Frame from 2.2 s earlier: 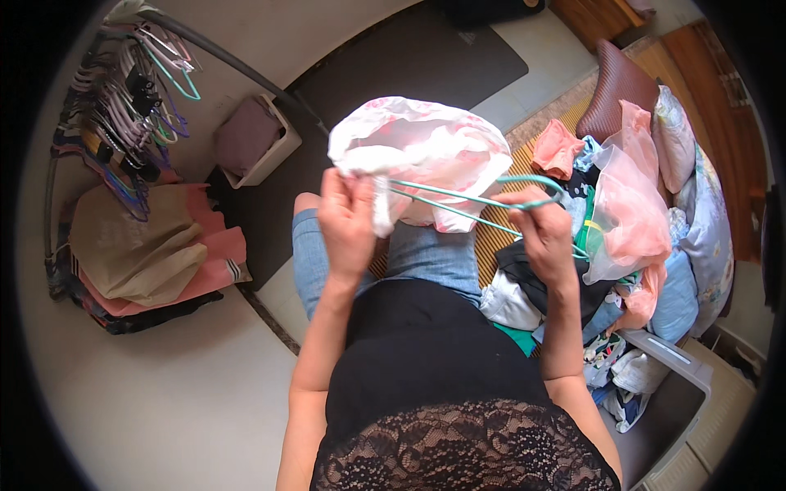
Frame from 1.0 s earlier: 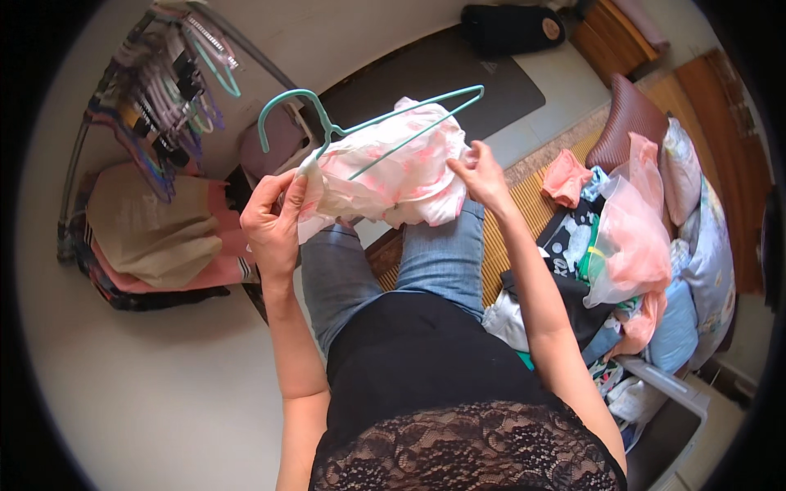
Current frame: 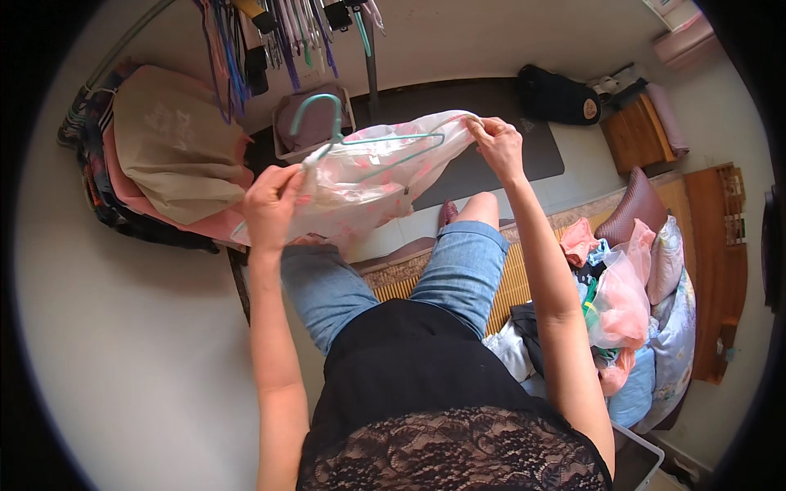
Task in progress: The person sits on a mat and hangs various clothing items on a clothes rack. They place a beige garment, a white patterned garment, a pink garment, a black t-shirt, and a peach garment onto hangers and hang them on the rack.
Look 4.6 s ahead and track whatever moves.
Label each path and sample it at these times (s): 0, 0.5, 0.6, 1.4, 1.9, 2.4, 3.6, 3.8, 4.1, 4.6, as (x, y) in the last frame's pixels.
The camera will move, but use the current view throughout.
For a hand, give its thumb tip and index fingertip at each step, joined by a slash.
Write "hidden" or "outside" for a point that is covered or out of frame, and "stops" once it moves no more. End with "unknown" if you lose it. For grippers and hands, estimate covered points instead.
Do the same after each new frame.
white garment with pink pattern: (366, 178) (383, 149) (387, 150) (360, 162) (361, 176) (363, 171) (316, 182) (285, 192) (231, 180) (217, 155)
teal hanger: (356, 150) (350, 131) (343, 126) (362, 133) (353, 136) (350, 136) (303, 147) (251, 146) (197, 165) (159, 69)
left hand: (302, 173)/(299, 166) (325, 159)/(323, 154) (316, 155)/(314, 149) (324, 147)/(323, 140) (311, 136)/(314, 125) (316, 140)/(306, 140) (271, 148)/(271, 142) (228, 145)/(229, 139) (187, 140)/(185, 124) (202, 158)/(196, 146)
right hand: (469, 121)/(471, 120) (466, 139)/(453, 118) (475, 127)/(465, 120) (405, 118)/(405, 106) (354, 92)/(360, 117) (359, 96)/(366, 118) (372, 142)/(357, 119) (350, 171)/(353, 164) (231, 238)/(243, 230) (178, 107)/(190, 104)

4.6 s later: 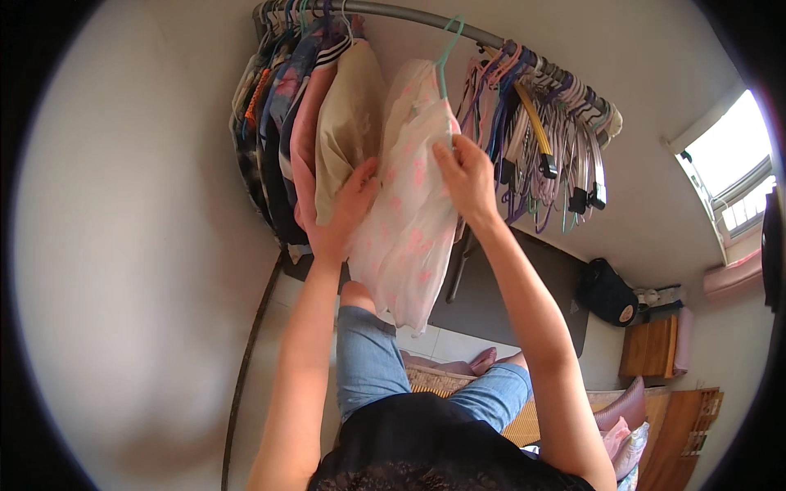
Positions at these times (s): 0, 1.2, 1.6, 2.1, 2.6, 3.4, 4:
white garment with pink pattern: (405, 203) (418, 151) (412, 149) (410, 128) (425, 153) (443, 149) (447, 155)
teal hanger: (442, 92) (433, 106) (433, 106) (414, 100) (463, 94) (468, 107) (468, 107)
left hand: (374, 183)/(372, 165) (386, 206)/(391, 186) (390, 195)/(394, 180) (407, 181)/(397, 171) (432, 201)/(430, 183) (407, 195)/(403, 193) (394, 208)/(387, 193)
right hand: (437, 146)/(439, 151) (469, 162)/(470, 160) (449, 200)/(456, 184) (471, 200)/(476, 185) (480, 169)/(495, 132) (418, 195)/(397, 183) (403, 204)/(402, 202)

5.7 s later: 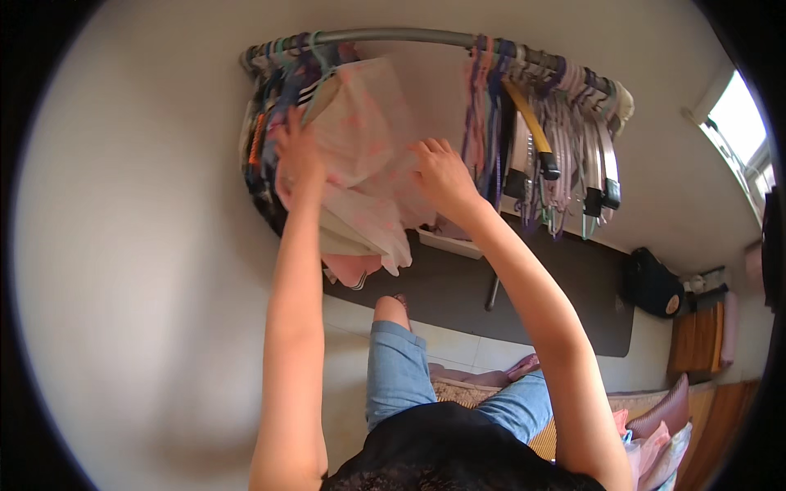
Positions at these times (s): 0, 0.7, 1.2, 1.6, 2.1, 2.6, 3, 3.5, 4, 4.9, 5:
white garment with pink pattern: (359, 153) (382, 158) stops
teal hanger: (319, 80) (339, 71) stops
purple hanger: (472, 123) (464, 122) (466, 115) (469, 121) (496, 122) (475, 110) (478, 112) (427, 130) (432, 129) (391, 115) (388, 107)
light pink hanger: hidden (486, 110) (486, 110) (486, 110) (474, 103) (444, 101) (424, 90) (426, 100) (428, 92) (389, 86) (380, 80)
bunch of pink and green hangers: hidden hidden hidden hidden (517, 107) (517, 107) (517, 107) (517, 107) (478, 103) (502, 127) (493, 126)
left hand: (309, 137)/(313, 118) (469, 143)/(470, 139) (477, 119)/(478, 129) (464, 119)/(475, 127) (471, 113)/(476, 112) (438, 103)/(444, 101) (428, 100)/(424, 101) (438, 116)/(428, 115) (437, 117)/(428, 117) (392, 92)/(387, 94) (390, 85)/(384, 85)
right hand: (418, 172)/(413, 147) (505, 169)/(500, 152) (492, 181)/(488, 169) (471, 178)/(482, 166) (509, 163)/(505, 153) (492, 149)/(495, 136) (496, 159)/(498, 144) (462, 150)/(477, 124) (473, 115)/(486, 101) (513, 117)/(514, 119) (506, 127)/(510, 130)

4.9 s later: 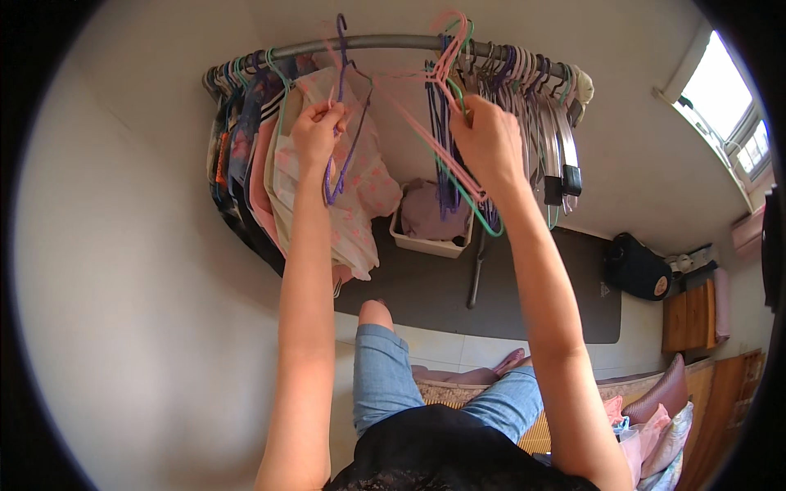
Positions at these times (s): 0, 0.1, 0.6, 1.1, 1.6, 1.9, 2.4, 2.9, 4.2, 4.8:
purple hanger: (344, 123) (341, 116) (355, 176) (593, 321) (602, 407) (554, 422) (542, 445) (570, 448) outside outside
light pink hanger: (333, 96) (323, 91) (342, 176) (599, 329) (596, 421) (551, 441) (526, 479) outside outside outside
bunch of pink and green hangers: (442, 123) (432, 123) (441, 205) (614, 369) (599, 435) (549, 444) (536, 471) (544, 490) stops
peach tulle garment: (639, 448) (639, 448) (639, 448) (639, 448) (639, 448) (639, 448) (639, 448) (639, 448) (643, 483) (562, 421)
left hand: (341, 101)/(337, 103) (337, 94)/(333, 95) (387, 226)/(366, 219) (566, 386)/(567, 365) (559, 454)/(569, 441) (525, 471)/(525, 465) outside outside (593, 428)/(602, 429) (555, 382)/(542, 377)
right hand: (459, 112)/(462, 114) (452, 123)/(458, 125) (461, 234)/(466, 223) (578, 383)/(586, 373) (571, 447)/(571, 442) (528, 468)/(534, 466) outside outside (611, 470)/(614, 470) (547, 443)/(563, 429)

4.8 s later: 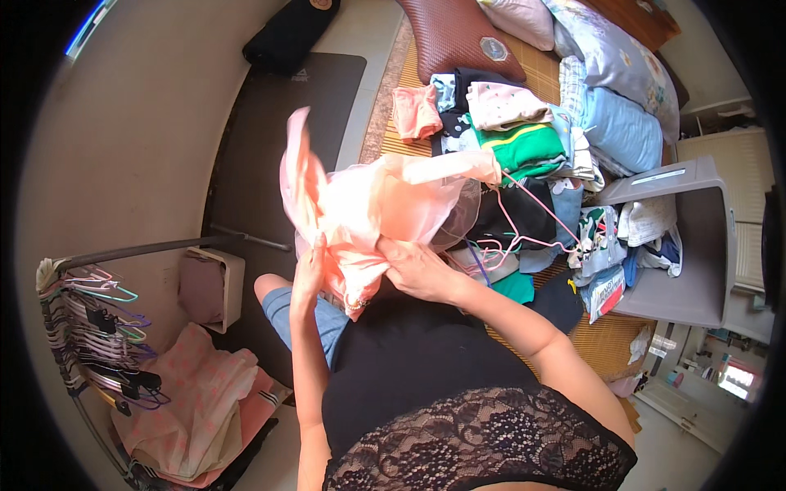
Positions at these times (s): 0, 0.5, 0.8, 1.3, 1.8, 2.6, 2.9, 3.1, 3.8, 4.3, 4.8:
purple hanger: (476, 260) (476, 260) (476, 260) (476, 260) (476, 260) (476, 260) (476, 260) (461, 236) (455, 193) (300, 207) (287, 260)
peach tulle garment: (375, 221) (363, 215) (385, 231) (378, 234) (219, 157) (337, 239) (343, 227) (345, 220) (337, 233) (340, 249) (352, 254)
left hand: (319, 230)/(325, 229) (262, 235)/(240, 206) (296, 293)/(294, 289) (319, 254)/(314, 255) (77, 261)/(81, 251) (311, 254)/(301, 231) (355, 237)/(352, 223) (378, 226)/(374, 215) (387, 233)/(376, 211) (400, 251)/(401, 236) (327, 243)/(310, 239)
right hand: (388, 264)/(370, 242) (444, 211)/(442, 200) (490, 236)/(498, 233) (417, 185)/(415, 170) outside (423, 156)/(417, 140) (489, 216)/(485, 207) (461, 237)/(465, 220) (518, 196)/(520, 173) (475, 172)/(469, 147) (421, 194)/(412, 184)

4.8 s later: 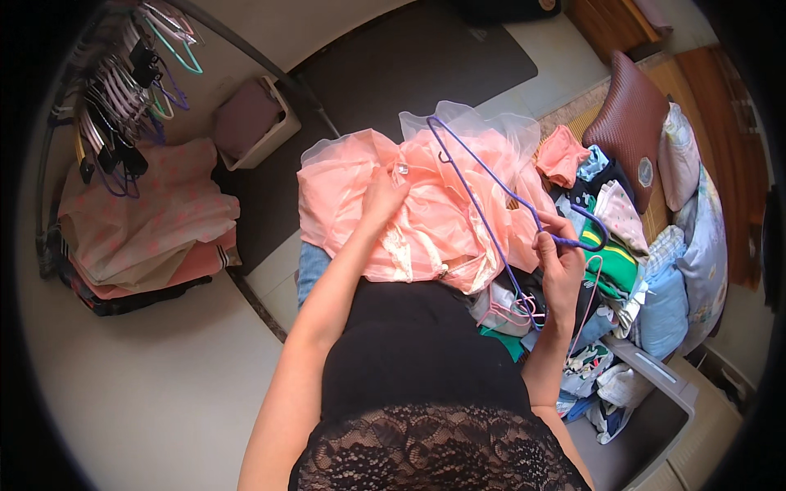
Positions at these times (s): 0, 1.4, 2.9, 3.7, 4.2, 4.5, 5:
purple hanger: (504, 215) (249, 259) (148, 185) (185, 164) (203, 180) (195, 156) (180, 180)
peach tulle garment: (411, 209) (267, 246) (193, 216) (218, 201) (232, 193) (230, 194) (197, 219)
left hand: (405, 182)/(392, 166) (195, 252)/(169, 224) (135, 269)/(137, 257) (142, 248)/(128, 239) (172, 233)/(160, 218) (174, 201)/(167, 193) (169, 202)/(156, 191)
right hand: (541, 231)/(540, 216) (300, 197)/(295, 189) (240, 45)/(238, 38) (329, 32)/(323, 26) (348, 26)/(345, 22) (315, 156)/(276, 143) (136, 136)/(161, 146)

